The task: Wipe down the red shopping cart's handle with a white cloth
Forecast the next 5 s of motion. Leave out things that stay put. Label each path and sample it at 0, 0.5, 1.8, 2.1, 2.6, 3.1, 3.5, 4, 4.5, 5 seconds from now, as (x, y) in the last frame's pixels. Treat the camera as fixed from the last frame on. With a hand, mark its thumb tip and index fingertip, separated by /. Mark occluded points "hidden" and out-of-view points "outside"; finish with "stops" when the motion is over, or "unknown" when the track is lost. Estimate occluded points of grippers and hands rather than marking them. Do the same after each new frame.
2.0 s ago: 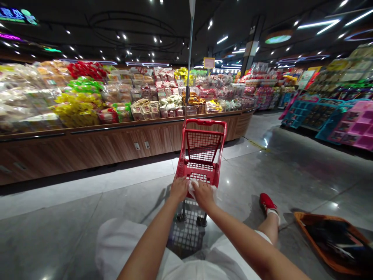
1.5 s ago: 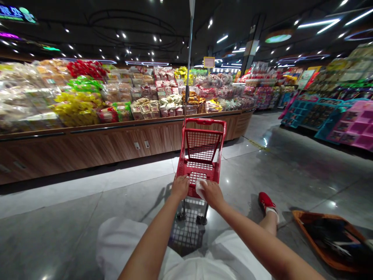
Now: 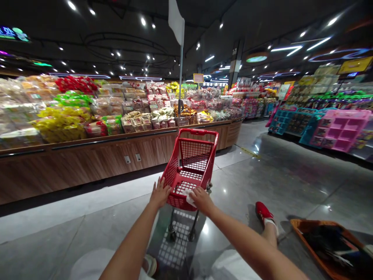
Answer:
small red shopping cart: (190, 173) (189, 176) (197, 177) (195, 178) (197, 177) stops
white cloth: (191, 198) (197, 182) (186, 189) (218, 175) (183, 187) (196, 182) (203, 186) (178, 192) (178, 194) (205, 188)
left hand: (171, 188)/(171, 187) (170, 198)/(175, 192) (180, 194)/(179, 192) (174, 194)/(173, 194) (171, 196)/(169, 191) (171, 195)/(170, 186) (166, 197)/(167, 187) (165, 194)/(166, 187) (167, 194)/(167, 188) (170, 197)/(170, 191)
right hand: (192, 198)/(189, 195) (201, 185)/(196, 180) (188, 191)/(186, 187) (217, 174)/(214, 170) (186, 190)/(183, 186) (194, 183)/(192, 178) (198, 184)/(198, 178) (179, 194)/(183, 186) (172, 197)/(174, 186) (198, 184)/(200, 181)

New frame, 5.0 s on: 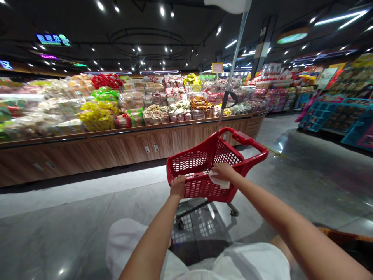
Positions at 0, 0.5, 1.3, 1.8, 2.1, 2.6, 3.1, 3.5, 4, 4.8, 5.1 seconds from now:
small red shopping cart: (212, 169) (212, 170) (201, 168) (196, 164) (195, 162) (188, 164) (178, 166) (176, 165) (173, 163) (183, 161) (182, 164)
white cloth: (218, 180) (192, 187) (217, 163) (234, 149) (227, 155) (206, 146) (204, 154) (206, 160) (189, 167) (190, 166) (190, 169)
left hand: (184, 184)/(184, 180) (182, 184)/(183, 180) (194, 173)/(195, 164) (229, 161)/(226, 154) (230, 162)/(224, 166) (194, 164)/(188, 172) (191, 155)/(186, 155) (189, 156)/(185, 155) (160, 156)/(163, 150) (182, 165)/(183, 162) (171, 169)/(173, 166)
right hand: (212, 176)/(213, 173) (187, 182)/(188, 180) (219, 167)/(215, 163) (241, 156)/(234, 154) (230, 159)/(222, 155) (211, 152)/(203, 149) (202, 152)/(195, 148) (206, 151)/(202, 153) (188, 163)/(181, 162) (189, 158)/(186, 156) (182, 155)/(180, 151)

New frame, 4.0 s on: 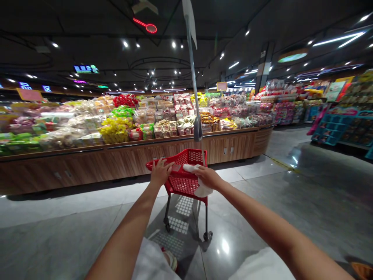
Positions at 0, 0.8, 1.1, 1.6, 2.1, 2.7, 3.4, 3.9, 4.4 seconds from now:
small red shopping cart: (183, 174) (192, 173) (192, 175) (192, 179) (194, 181) (192, 181) (189, 180) (190, 176) (192, 177)
white cloth: (199, 179) (199, 178) (199, 181) (187, 188) (197, 194) (193, 196) (193, 192) (196, 185) (218, 189)
left hand: (171, 167)/(173, 162) (192, 176)/(192, 174) (181, 180)/(183, 177) (170, 182)/(174, 180) (191, 181)/(190, 179) (187, 177)/(182, 183) (181, 176)/(178, 182) (187, 174)/(183, 176) (191, 178)/(190, 179)
right hand: (197, 174)/(190, 173) (198, 170)/(195, 168) (191, 167)/(189, 163) (180, 185)/(178, 180) (191, 186)/(188, 178) (186, 185)/(185, 183) (188, 186)/(187, 183) (196, 181)/(194, 177) (216, 183)/(214, 181)

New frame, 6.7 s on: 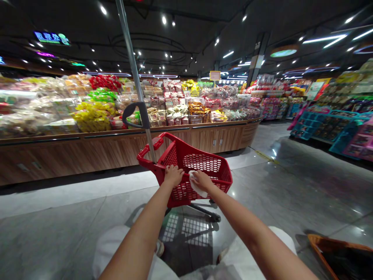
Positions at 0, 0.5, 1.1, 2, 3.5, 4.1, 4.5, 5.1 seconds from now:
white cloth: (196, 185) (227, 191) (208, 193) (194, 198) (208, 189) (205, 187) (193, 199) (196, 195)
left hand: (184, 171)/(182, 173) (182, 170)/(178, 168) (199, 181)/(198, 175) (187, 182)/(186, 176) unknown
right hand: (192, 178)/(192, 175) (224, 186)/(220, 184) (209, 192)/(203, 187) (191, 192)/(191, 191) (206, 187)/(204, 186) (206, 187)/(203, 184) (188, 191)/(186, 186) (190, 171)/(193, 175)

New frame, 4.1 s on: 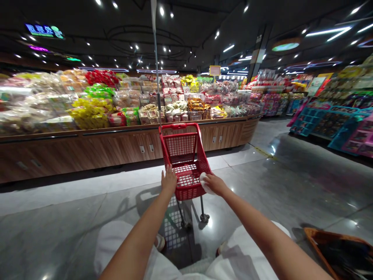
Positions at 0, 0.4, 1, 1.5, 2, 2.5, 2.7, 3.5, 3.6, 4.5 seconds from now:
white cloth: (205, 183) (194, 195) (196, 191) (193, 193) (195, 192) (188, 198) (202, 192) (188, 202) (189, 201) (201, 191)
left hand: (176, 177)/(176, 169) (188, 184)/(187, 177) (186, 186)/(186, 182) (187, 189)/(186, 182) (186, 185)/(185, 178) (182, 184)/(183, 177) (184, 186)/(186, 180) (181, 187)/(184, 180) (180, 188)/(183, 180) (184, 184)/(185, 175)
right hand: (206, 183)/(203, 180) (188, 188)/(186, 182) (189, 168)/(192, 172) (192, 184)/(196, 182) (193, 186)/(191, 179) (186, 193)/(184, 184) (197, 189)/(195, 184) (182, 194)/(183, 188) (185, 194)/(185, 189) (198, 189)/(197, 184)

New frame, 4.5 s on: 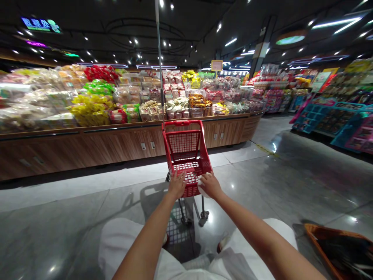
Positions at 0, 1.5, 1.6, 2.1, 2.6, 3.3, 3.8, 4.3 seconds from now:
small red shopping cart: (187, 159) (197, 156) (199, 154) (211, 156) (216, 160) (217, 164) stops
white cloth: (203, 187) (200, 171) (208, 167) (208, 171) (234, 171) (230, 176) (202, 183) (213, 174)
left hand: (186, 181)/(186, 172) (193, 173)/(193, 169) (191, 173)/(191, 168) (198, 184)/(194, 167) (197, 186)/(192, 167) (192, 188)/(189, 168) (189, 191)/(188, 170) (191, 191)/(189, 171)
right hand: (199, 186)/(199, 181) (200, 168)/(195, 165) (207, 164)/(201, 161) (206, 168)/(203, 165) (231, 163)/(228, 160) (227, 162)/(230, 164) (198, 176)/(199, 174) (211, 173)/(212, 173)

